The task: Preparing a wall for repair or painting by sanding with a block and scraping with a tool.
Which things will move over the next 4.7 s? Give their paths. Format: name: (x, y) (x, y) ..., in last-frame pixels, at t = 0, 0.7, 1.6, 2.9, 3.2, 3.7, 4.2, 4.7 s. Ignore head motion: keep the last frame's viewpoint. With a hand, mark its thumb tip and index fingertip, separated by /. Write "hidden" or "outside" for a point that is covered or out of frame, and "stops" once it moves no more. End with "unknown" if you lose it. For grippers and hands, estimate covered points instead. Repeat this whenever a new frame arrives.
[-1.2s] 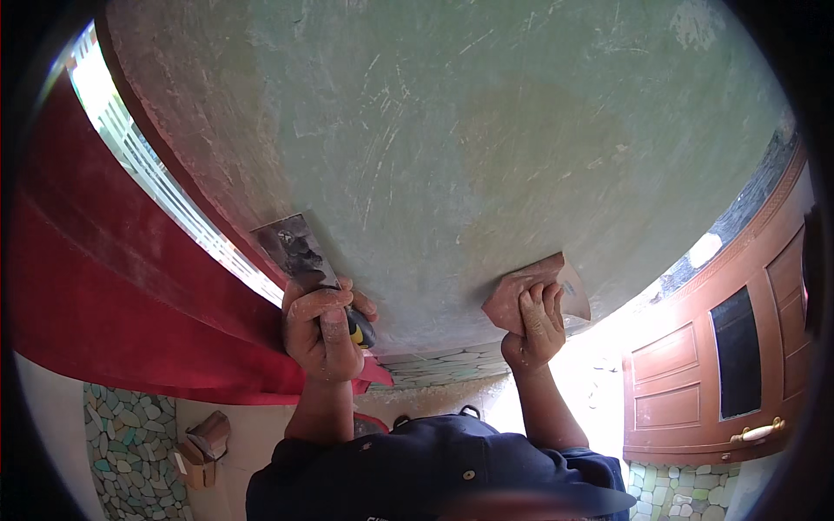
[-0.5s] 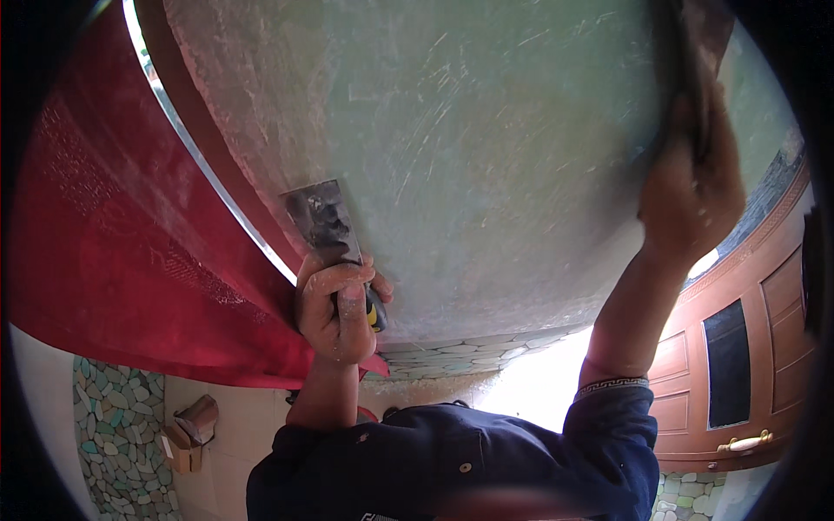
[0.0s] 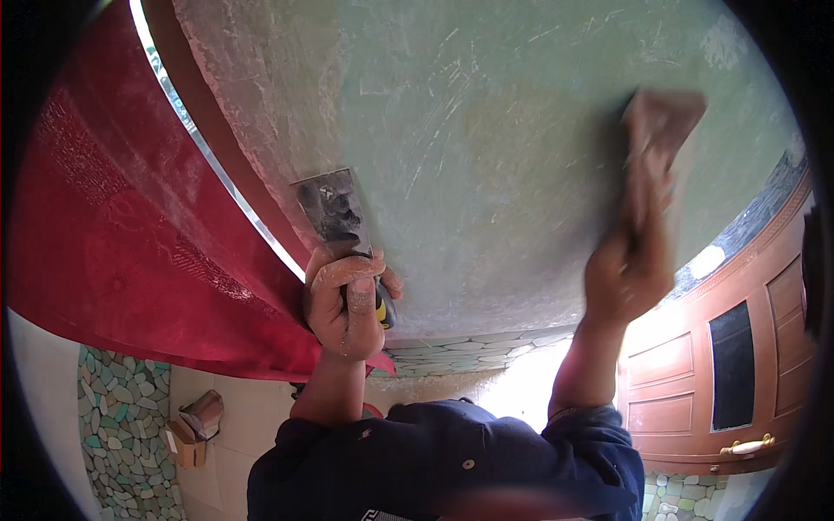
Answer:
metal scraper with black and yellow handle: (348, 241) (340, 242) (347, 238) (346, 240) (350, 238) (356, 251) (388, 308) (394, 338)
folded reddish-brown sandpaper: (655, 146) (611, 104) (492, 268) (495, 267) (602, 109) (518, 236) (485, 311) (473, 349)
left hand: (362, 274)/(376, 263) (357, 277)/(370, 263) (361, 274)/(374, 261) (359, 277)/(373, 267) (363, 272)/(376, 260) (365, 277)/(378, 267) (391, 330)/(402, 327) (394, 356)/(405, 354)
right hand: (638, 232)/(647, 159) (606, 175)/(589, 92) (489, 297)/(472, 268) (492, 293)/(474, 267) (587, 162)/(566, 64) (519, 285)/(501, 237) (488, 350)/(481, 320) (483, 375)/(487, 353)

